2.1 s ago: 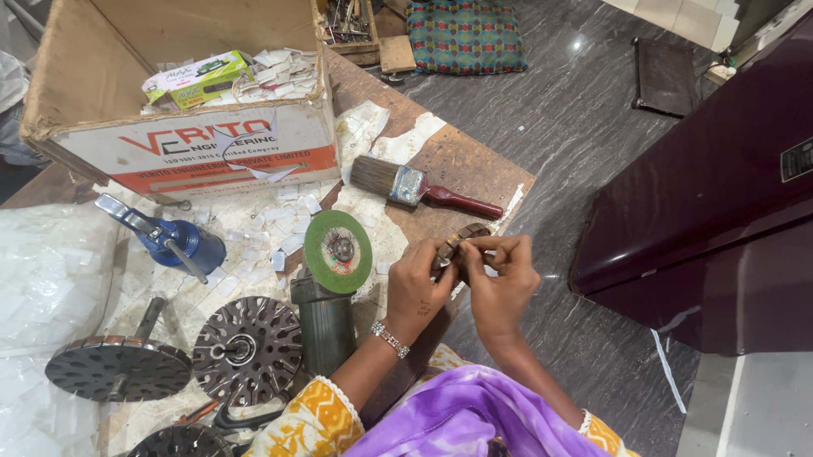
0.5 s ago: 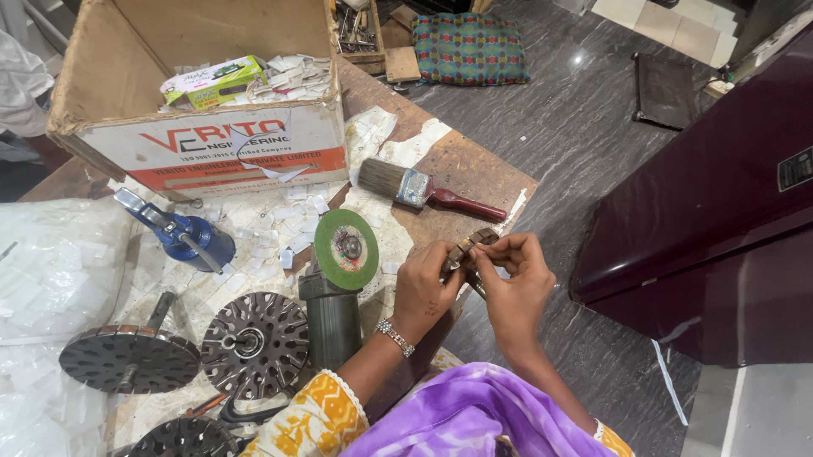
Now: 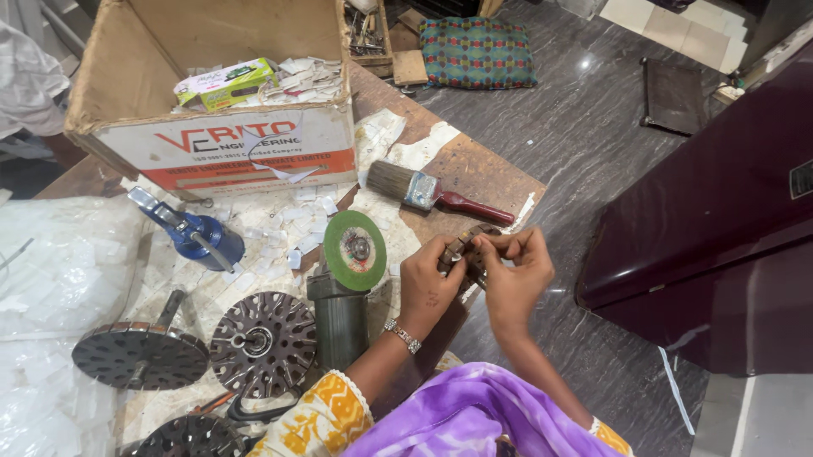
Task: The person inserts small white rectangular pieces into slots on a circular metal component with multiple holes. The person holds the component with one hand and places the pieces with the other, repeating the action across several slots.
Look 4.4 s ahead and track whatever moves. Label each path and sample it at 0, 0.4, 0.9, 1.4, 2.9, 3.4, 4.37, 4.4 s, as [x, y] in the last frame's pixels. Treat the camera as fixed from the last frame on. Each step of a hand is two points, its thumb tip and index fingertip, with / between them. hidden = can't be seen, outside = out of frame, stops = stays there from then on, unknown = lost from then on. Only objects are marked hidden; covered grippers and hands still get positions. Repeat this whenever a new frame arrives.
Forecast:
slotted metal disc with shaft: [467, 249] [460, 243] [459, 247] [461, 248] [462, 247] [456, 242] [448, 238] [448, 239]
small white rectangular piece: [478, 241] [471, 235] [471, 236] [468, 238] [473, 238] [469, 235] [463, 229] [462, 230]
left hand: [464, 256]/[455, 246] [460, 250]/[449, 243] [461, 255]/[449, 243] [462, 254]/[451, 244] [463, 253]/[453, 242] [456, 249]/[449, 235] stops
right hand: [478, 236]/[503, 248] [475, 239]/[477, 227] [476, 239]/[478, 232] [471, 241]/[473, 240] [475, 240]/[477, 239] [469, 233]/[474, 230] [460, 234]/[478, 221] [459, 234]/[478, 221]

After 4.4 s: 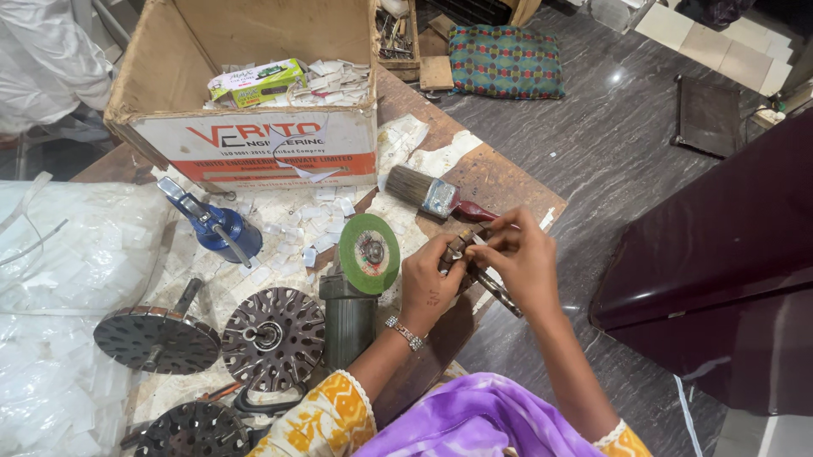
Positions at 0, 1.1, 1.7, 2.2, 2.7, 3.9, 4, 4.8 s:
slotted metal disc with shaft: [462, 248] [471, 243] [495, 268] [489, 265] [480, 255] [469, 250] [471, 247] [490, 268]
small white rectangular piece: hidden hidden hidden hidden [452, 182] [505, 233] [498, 215] hidden
left hand: [466, 257]/[459, 243] [481, 254]/[467, 239] [495, 277]/[480, 266] [493, 274]/[475, 265] [486, 262]/[467, 256] [474, 253]/[458, 248] [477, 255]/[460, 249] [498, 275]/[478, 270]
right hand: [474, 244]/[495, 232] [487, 244]/[483, 220] [416, 236]/[396, 219] [417, 237]/[402, 221] [457, 199]/[446, 171] [499, 248]/[504, 219] [491, 233]/[494, 204] [368, 219]/[350, 218]

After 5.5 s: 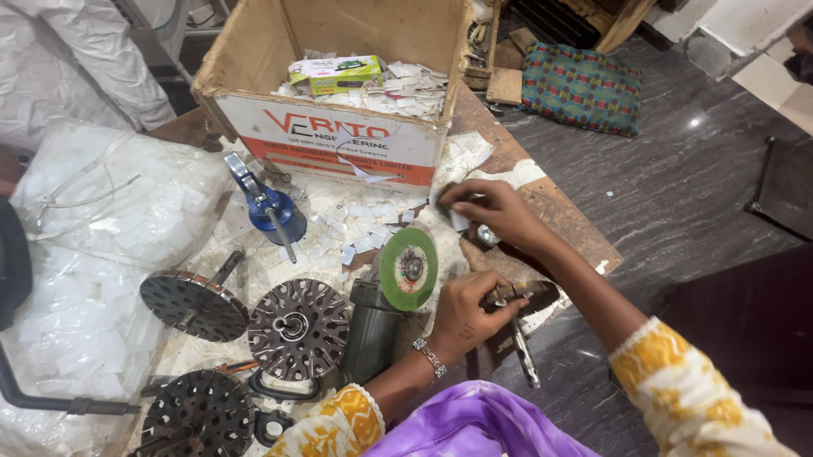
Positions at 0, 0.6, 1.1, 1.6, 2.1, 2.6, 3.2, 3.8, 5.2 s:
slotted metal disc with shaft: [518, 296] [513, 296] [503, 278] [495, 280] [496, 281] [497, 281] [497, 282] [495, 280] [488, 281]
small white rectangular piece: [459, 218] [535, 249] [546, 283] [518, 291] [516, 285] [516, 286] [519, 287] hidden [508, 260]
left hand: [523, 303]/[502, 292] [516, 302]/[498, 291] [505, 275]/[484, 269] [497, 268]/[478, 264] [498, 271]/[479, 268] [498, 273]/[478, 269] [499, 273]/[478, 270] [499, 273]/[478, 270] [494, 276]/[489, 254]
right hand: [454, 214]/[444, 205] [540, 257]/[538, 236] [545, 288]/[549, 266] [506, 304]/[519, 273] [505, 296]/[517, 268] [506, 300]/[522, 268] [514, 300]/[525, 276] [531, 277]/[536, 268] [508, 263]/[517, 254]

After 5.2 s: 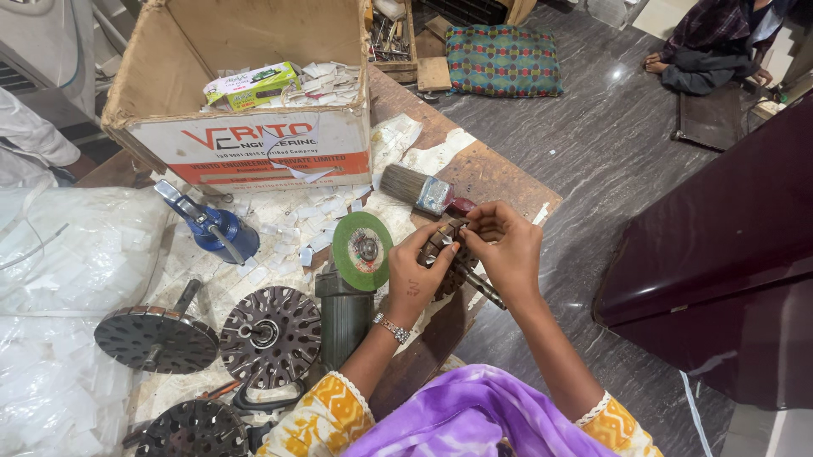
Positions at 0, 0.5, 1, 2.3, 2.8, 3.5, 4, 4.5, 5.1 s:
small white rectangular piece: [464, 227] hidden hidden hidden hidden hidden [479, 233] [485, 238] [479, 230]
right hand: [465, 230]/[470, 219] [473, 229]/[476, 222] [478, 233]/[480, 228] [477, 231]/[498, 230] [476, 229]/[490, 224] [474, 231]/[489, 227] [473, 241]/[486, 226] [484, 247]/[489, 231] [483, 231]/[478, 218]

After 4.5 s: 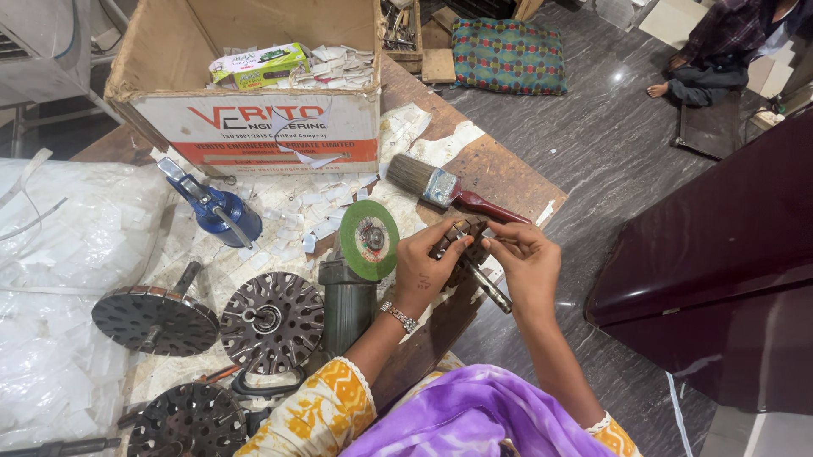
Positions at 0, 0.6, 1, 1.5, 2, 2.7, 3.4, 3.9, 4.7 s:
right hand: [486, 242]/[492, 226] [487, 226]/[482, 213] [487, 226]/[504, 205] [488, 231]/[510, 218] [489, 229]/[507, 220] [483, 236]/[494, 219] [487, 237]/[488, 212] [486, 240]/[484, 224] [483, 240]/[483, 200]

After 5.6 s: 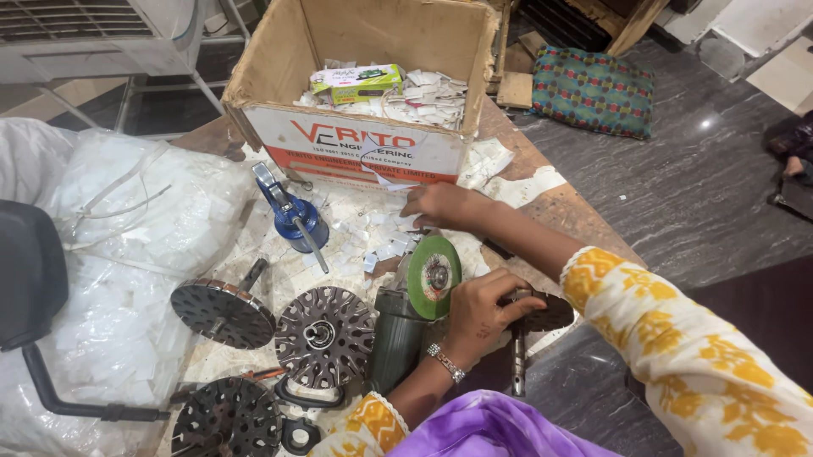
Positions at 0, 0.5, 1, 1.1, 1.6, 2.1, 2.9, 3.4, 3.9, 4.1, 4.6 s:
slotted metal disc with shaft: [533, 308] [539, 312] [543, 316] [544, 315] [543, 314] [528, 307] [520, 294] [515, 292] stops
small white rectangular piece: hidden hidden hidden hidden hidden [518, 220] [565, 281] [564, 283] [529, 281] [526, 277] hidden
left hand: [546, 304]/[523, 293] [552, 311]/[528, 299] [558, 316]/[529, 304] [558, 314]/[530, 303] [556, 312]/[529, 302] [537, 299]/[515, 292] [524, 283]/[505, 277] [519, 277]/[502, 272] [516, 274]/[505, 263] [515, 276]/[509, 259] [518, 285]/[510, 269]
right hand: [414, 231]/[400, 219] [428, 235]/[423, 221] [414, 245]/[393, 223] [414, 243]/[398, 222] [423, 226]/[413, 219] [516, 230]/[525, 219] [553, 293]/[574, 266] [556, 294]/[575, 269] [537, 286]/[538, 275] [536, 278]/[536, 268] [537, 281]/[551, 291]

